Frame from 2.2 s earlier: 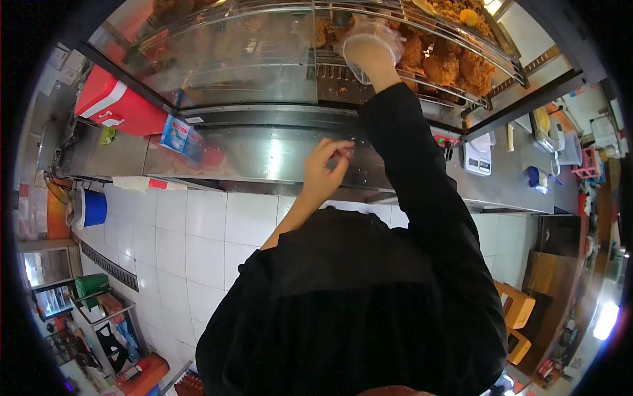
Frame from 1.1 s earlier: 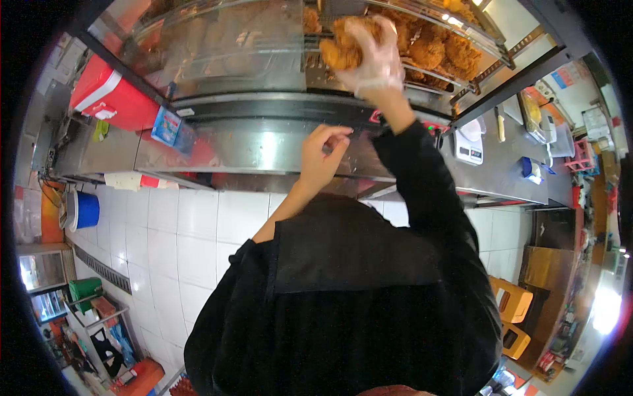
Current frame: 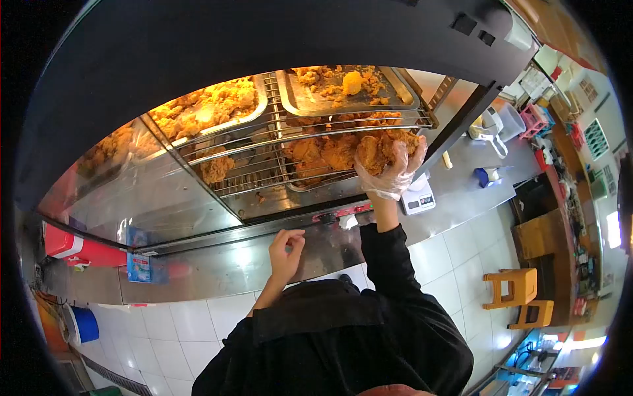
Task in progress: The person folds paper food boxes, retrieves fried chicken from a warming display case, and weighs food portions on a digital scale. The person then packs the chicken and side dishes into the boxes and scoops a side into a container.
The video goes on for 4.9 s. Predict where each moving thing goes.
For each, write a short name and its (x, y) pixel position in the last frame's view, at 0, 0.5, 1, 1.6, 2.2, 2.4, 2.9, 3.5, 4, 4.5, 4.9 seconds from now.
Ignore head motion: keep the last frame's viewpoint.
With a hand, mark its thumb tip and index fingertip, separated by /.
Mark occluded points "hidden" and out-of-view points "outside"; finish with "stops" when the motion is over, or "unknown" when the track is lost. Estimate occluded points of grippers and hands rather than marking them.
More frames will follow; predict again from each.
large fried chicken piece: (387, 149) (381, 144) (380, 145) (380, 138) (377, 140) (376, 134) (378, 135) (381, 136) hidden hidden hidden
left hand: (302, 239)/(302, 233) (308, 234)/(308, 227) (308, 243)/(308, 236) (317, 238)/(318, 232) (324, 254)/(327, 247) (320, 253)/(323, 246) (322, 250)/(325, 243) (328, 254)/(331, 248) (323, 254)/(325, 247) (317, 254)/(319, 247) (331, 246)/(333, 237)
right hand: (361, 156)/(398, 143) (357, 151)/(396, 120) (357, 149)/(408, 141) (360, 137)/(402, 120) (351, 140)/(400, 115) (354, 137)/(390, 113) (350, 122)/(379, 100) (365, 130)/(396, 116) (371, 139)/(382, 132) (363, 144)/(360, 137) (340, 153)/(353, 126)

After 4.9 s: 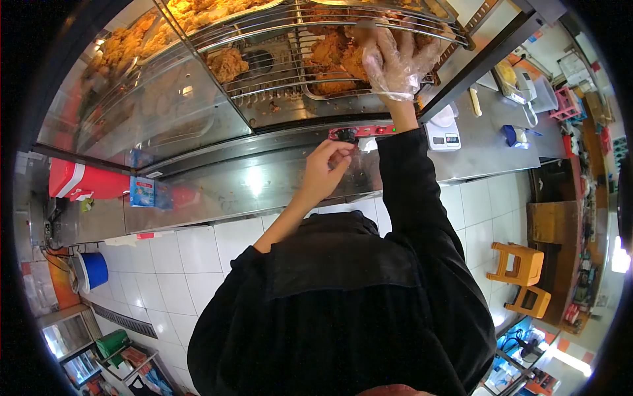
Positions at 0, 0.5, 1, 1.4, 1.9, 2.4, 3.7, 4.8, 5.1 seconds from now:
square steel food pan: hidden hidden hidden hidden hidden hidden (275, 47) (273, 61) (274, 64)
left hand: (347, 159)/(350, 149) (346, 157)/(350, 147) (341, 161)/(345, 150) (336, 165)/(338, 155) (294, 168)/(296, 159) (262, 173)/(260, 164) (269, 168)/(249, 160) (260, 175)/(248, 167) (285, 172)/(261, 160)
right hand: (365, 55)/(381, 29) (351, 56)/(376, 28) (353, 44)/(359, 25) (352, 52)/(365, 29) (243, 74)/(239, 63) (219, 61)/(222, 55) (279, 14)/(264, 10) (282, 54)/(282, 53) (312, 81)/(310, 75)

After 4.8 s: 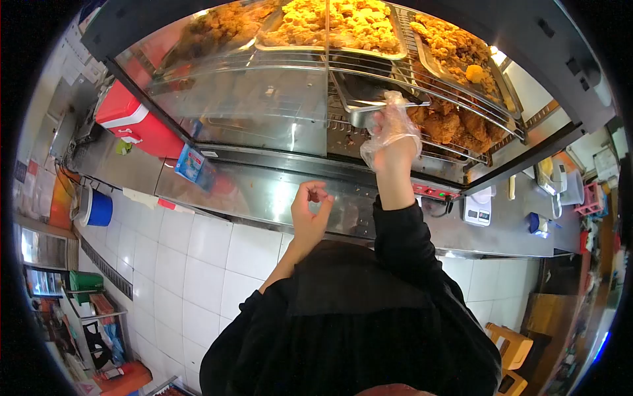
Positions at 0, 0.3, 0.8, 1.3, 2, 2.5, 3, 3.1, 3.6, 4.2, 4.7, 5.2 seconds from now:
black plastic scoop: (366, 86) (369, 90) (369, 90) (369, 90) (369, 90) (369, 90) (369, 90) (369, 90) (372, 84) (373, 84) (374, 85) (378, 91)
white tissue piece: (412, 200) (412, 200) (412, 200) (412, 200) (413, 203) (431, 221) (375, 191) (352, 171) (352, 125) (348, 113) (351, 113) (353, 124)
white tissue piece: hidden hidden hidden hidden hidden (440, 212) (416, 176) (418, 150) (425, 112) (427, 101) (422, 99) (429, 111)
left hand: (329, 197)/(322, 186) (353, 203)/(338, 184) (393, 207)/(386, 191) (470, 234)/(471, 223) (411, 209)/(405, 204) (433, 227)/(428, 218) (374, 192)/(369, 196) (351, 173)/(343, 177) (348, 123)/(338, 127) (340, 117)/(337, 110) (340, 112)/(342, 112) (340, 116)/(348, 117)
right hand: (388, 103)/(386, 101) (404, 135)/(401, 129) (398, 241)/(400, 217) (477, 242)/(480, 231) (489, 221)/(485, 215) (439, 212)/(432, 207) (418, 177)/(417, 173) (423, 152)/(423, 151) (426, 113)/(426, 113) (432, 106)/(429, 104) (427, 101)/(421, 104) (429, 111)/(423, 112)

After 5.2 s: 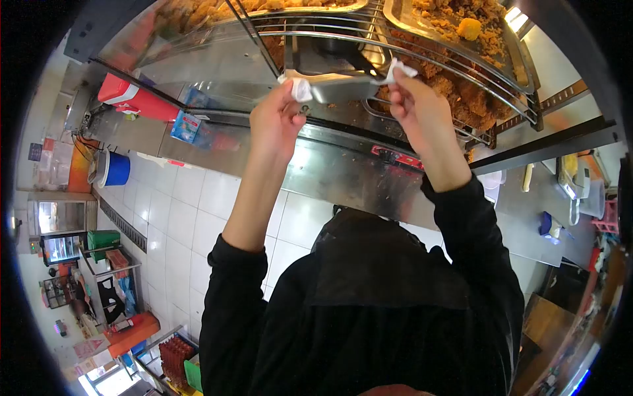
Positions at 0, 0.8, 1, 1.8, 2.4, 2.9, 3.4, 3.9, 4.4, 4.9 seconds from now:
square steel food pan: (334, 77) (342, 74) (342, 74) (352, 130) (482, 255) (522, 229) (526, 221) stops
square steel pan lid: (332, 56) (341, 55) (340, 54) (354, 126) (485, 254) (524, 228) (529, 220) stops
black plastic scoop: (334, 49) (341, 48) (339, 47) (360, 118) (497, 258) (532, 232) (538, 221) (538, 221) (540, 221) (534, 221)
white tissue piece: (299, 89) (298, 89) (297, 88) (307, 181) (481, 283) (523, 243) (507, 232) (479, 220) (502, 220) (554, 225)
white tissue piece: (400, 70) (405, 75) (402, 75) (408, 177) (492, 289) (525, 261) (490, 226) hidden hidden hidden
left hand: (283, 81)/(294, 81) (290, 77)/(297, 85) (290, 76)/(298, 84) (284, 166)/(291, 166) (457, 267)/(453, 270) (510, 231)/(507, 232) (479, 230)/(479, 229) (456, 218)/(455, 216) (478, 215)/(475, 212) (535, 221)/(536, 214)
right hand: (398, 71)/(393, 72) (411, 63)/(409, 66) (410, 66)/(406, 69) (409, 175)/(411, 181) (494, 288)/(491, 288) (528, 260)/(525, 261) (490, 235)/(492, 231) (481, 215)/(487, 203) (533, 232)/(536, 230) (535, 234)/(537, 234)

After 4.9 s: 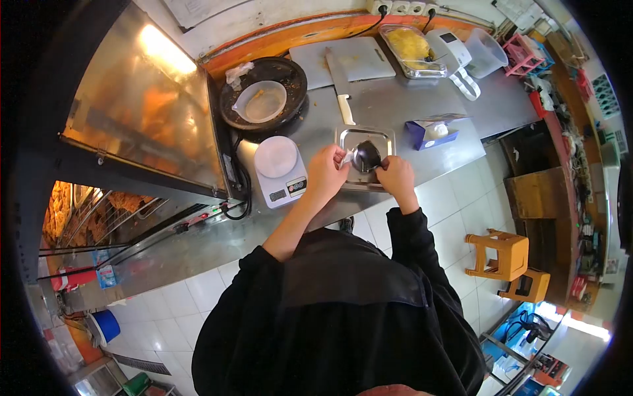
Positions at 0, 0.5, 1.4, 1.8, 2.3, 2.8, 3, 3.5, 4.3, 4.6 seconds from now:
square steel pan lid: (365, 155) (365, 158) (363, 159) (364, 155) (291, 144) (260, 168) (257, 174) (257, 192) (258, 214) (260, 214)
black plastic scoop: (367, 155) (426, 165) (433, 153) (424, 143) (362, 142) (359, 164) (365, 172) (341, 171) (331, 176) (329, 172)
white tissue piece: (346, 158) (366, 151) (363, 153) (362, 154) (291, 148) (264, 175) (261, 180) (259, 197) (256, 218) (259, 218)
left hand: (349, 164)/(342, 156) (373, 161)/(368, 159) (371, 161)/(361, 158) (367, 154)/(355, 156) (294, 145)/(285, 146) (266, 170)/(257, 176) (262, 175)/(254, 181) (260, 194)/(255, 201) (257, 217)/(252, 221) (257, 215)/(253, 220)
right hand: (379, 168)/(386, 164) (437, 177)/(439, 176) (447, 164)/(441, 167) (436, 162)/(432, 160) (389, 155)/(382, 150) (382, 169)/(375, 165) (388, 175)/(382, 173) (357, 179)/(353, 176) (350, 176)/(344, 174) (347, 175)/(345, 172)

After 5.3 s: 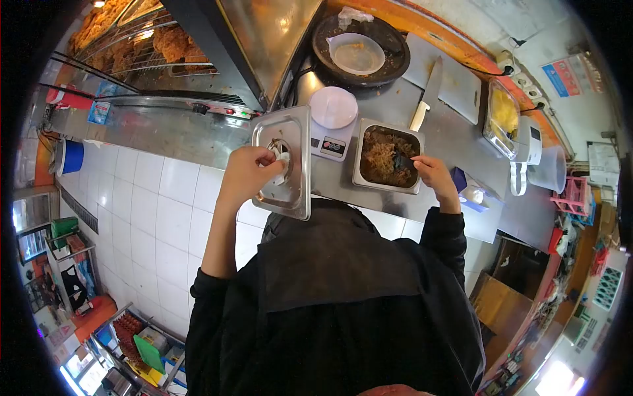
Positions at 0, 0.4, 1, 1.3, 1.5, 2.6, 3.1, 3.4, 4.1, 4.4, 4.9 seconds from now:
square steel pan lid: (281, 161) (270, 162) (256, 166) (256, 168) (255, 171) (261, 175) (262, 173) (259, 172) (256, 175) (253, 178) (245, 183)
black plastic scoop: (401, 160) (408, 160) (422, 144) (408, 156) (404, 151) (374, 162) (387, 163) (405, 157) (414, 141) (406, 134) (361, 80)
white tissue piece: (281, 166) (269, 167) (254, 172) (255, 174) (254, 175) (260, 179) (261, 177) (259, 177) (256, 180) (254, 184) (247, 189)
left hand: (281, 165)/(272, 165) (269, 164)/(261, 168) (255, 167)/(248, 173) (254, 170)/(250, 175) (254, 174)/(249, 178) (260, 177)/(255, 182) (263, 176)/(256, 179) (259, 175)/(252, 181) (256, 180)/(251, 184) (253, 181)/(248, 187) (244, 187)/(242, 194)
right hand: (415, 163)/(409, 163) (420, 163)/(414, 162) (446, 158)/(437, 154) (430, 161)/(422, 159) (428, 161)/(422, 157) (388, 170)/(385, 167) (405, 167)/(400, 165) (423, 163)/(416, 161) (442, 152)/(433, 149) (434, 143)/(426, 141) (396, 86)/(388, 85)

